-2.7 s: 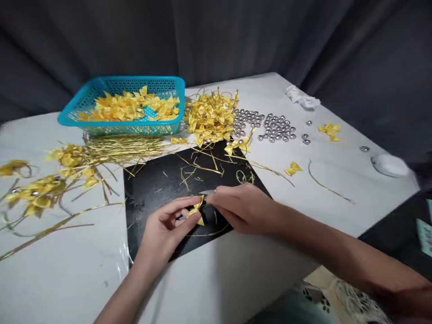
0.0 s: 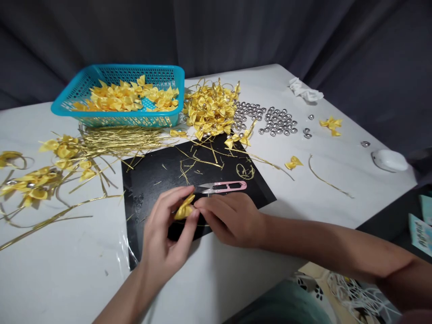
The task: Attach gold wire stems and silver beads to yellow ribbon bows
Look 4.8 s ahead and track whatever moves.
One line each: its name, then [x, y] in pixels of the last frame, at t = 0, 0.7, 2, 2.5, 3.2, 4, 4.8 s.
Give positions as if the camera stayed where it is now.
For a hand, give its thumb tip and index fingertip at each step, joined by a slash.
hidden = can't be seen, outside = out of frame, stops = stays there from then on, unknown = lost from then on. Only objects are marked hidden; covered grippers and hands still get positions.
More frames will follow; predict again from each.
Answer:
yellow ribbon bow: [185, 209] [193, 206] [198, 208] [198, 208] [198, 209] [196, 207] [195, 204]
right hand: [204, 210]/[196, 208] [204, 200]/[201, 198] [208, 200]/[199, 207] [209, 201]/[199, 209] [208, 204]/[200, 210] [215, 200]/[211, 205] [218, 202]/[209, 204]

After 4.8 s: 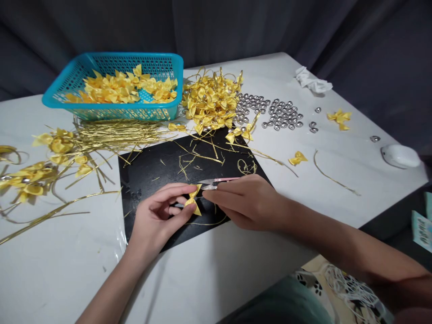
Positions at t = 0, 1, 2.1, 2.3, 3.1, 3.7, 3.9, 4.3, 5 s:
yellow ribbon bow: [193, 201] [198, 206] [200, 231] [197, 230] [192, 201] [198, 201] [199, 202] [203, 205] [198, 208]
needle with gold thread: [204, 187] [203, 202] hidden hidden hidden hidden hidden hidden [203, 196]
left hand: [195, 205]/[196, 191] [194, 205]/[202, 207] [190, 271]/[204, 237] [185, 248]/[192, 227] [207, 205]/[200, 191] [202, 204]/[197, 184] [201, 205]/[195, 182] [205, 209]/[208, 196] [202, 208]/[203, 201]
right hand: [218, 200]/[209, 201] [212, 215]/[204, 216] [215, 236]/[204, 242] [213, 231]/[200, 233] [204, 201]/[202, 201] [201, 200]/[207, 193] [202, 199]/[199, 185] [197, 207]/[192, 181] [209, 198]/[206, 202]

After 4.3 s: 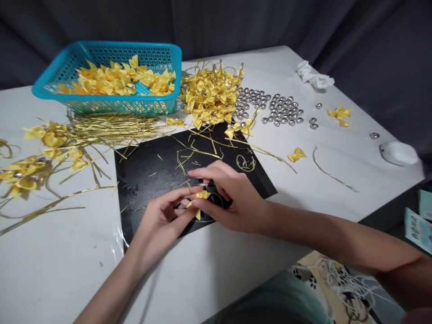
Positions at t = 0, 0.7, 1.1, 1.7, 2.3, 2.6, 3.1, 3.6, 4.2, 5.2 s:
yellow ribbon bow: [200, 201] [195, 204] [192, 202] [192, 202] [192, 201] [192, 201] [192, 201] [191, 203] [182, 200] [191, 203]
needle with gold thread: hidden [201, 191] [203, 186] [203, 186] [203, 185] [203, 185] [204, 185] [202, 196] [194, 199] hidden
left hand: [202, 204]/[206, 191] [200, 204]/[201, 196] [199, 200]/[203, 190] [200, 204]/[200, 190] [200, 203]/[200, 189] [199, 202]/[199, 189] [200, 203]/[200, 189] [198, 203]/[203, 194] [188, 199]/[194, 192] [188, 223]/[202, 207]
right hand: [195, 202]/[190, 176] [207, 194]/[204, 197] [215, 198]/[209, 199] [216, 196]/[209, 198] [215, 197]/[209, 198] [215, 196]/[210, 198] [215, 197]/[209, 199] [211, 208]/[206, 214] [202, 203]/[204, 208] [200, 217]/[199, 219]

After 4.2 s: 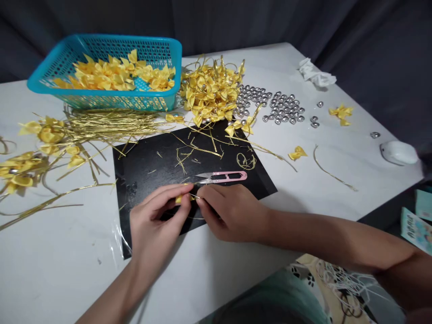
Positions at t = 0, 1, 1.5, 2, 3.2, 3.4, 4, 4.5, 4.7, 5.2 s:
yellow ribbon bow: [182, 197] [191, 201] [193, 212] [186, 212] [196, 207] [197, 208] [196, 208] [202, 199] [204, 202] [208, 199]
needle with gold thread: [194, 197] hidden hidden hidden hidden hidden hidden [202, 186] [206, 192] [209, 187]
left hand: [188, 196]/[194, 189] [188, 221]/[202, 204] unknown
right hand: [202, 201]/[204, 206] [201, 215]/[199, 216] [204, 219]/[199, 219] [213, 208]/[202, 205] [202, 202]/[205, 209] [200, 202]/[201, 203] [203, 199]/[203, 213] [206, 176]/[207, 184] [203, 177]/[205, 186] [205, 175]/[210, 184]

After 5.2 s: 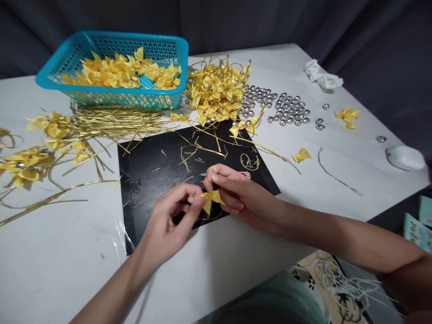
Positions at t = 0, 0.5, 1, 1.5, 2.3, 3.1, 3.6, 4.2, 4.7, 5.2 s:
yellow ribbon bow: [211, 199] [212, 198] [207, 196] [204, 197] [193, 192] [193, 191] [197, 195] [199, 196] [199, 185] [192, 213]
needle with gold thread: [213, 186] [212, 185] [242, 150] [247, 148] [287, 130] [322, 119] [219, 185] [221, 185] [244, 161] [240, 167]
left hand: [204, 197]/[203, 204] [203, 197]/[204, 205] [202, 198]/[198, 209] [201, 194]/[195, 208] [190, 190]/[184, 202] [188, 191]/[185, 200] [195, 197]/[183, 198] [197, 192]/[195, 191] [188, 194]/[192, 194] [191, 197]/[177, 183]
right hand: [209, 175]/[214, 184] [208, 180]/[211, 194] [257, 119]/[261, 123] [273, 118]/[276, 114] [341, 99]/[354, 83] [378, 75]/[385, 77] [205, 193]/[208, 190] [201, 190]/[205, 191] [251, 132]/[241, 135] [209, 212]/[197, 218]

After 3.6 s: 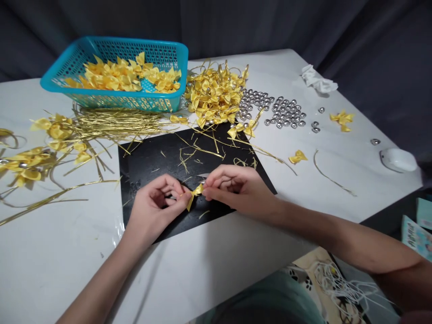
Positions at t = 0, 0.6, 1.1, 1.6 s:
yellow ribbon bow: [194, 194] [197, 195] [197, 185] [189, 211]
needle with gold thread: [216, 184] [218, 185] [240, 162] [236, 167]
left hand: [194, 196]/[182, 198] [195, 192]/[193, 191] [187, 193]/[190, 194] [190, 196]/[175, 183]
right hand: [203, 193]/[206, 189] [199, 190]/[203, 191] [247, 134]/[237, 137] [206, 210]/[195, 216]

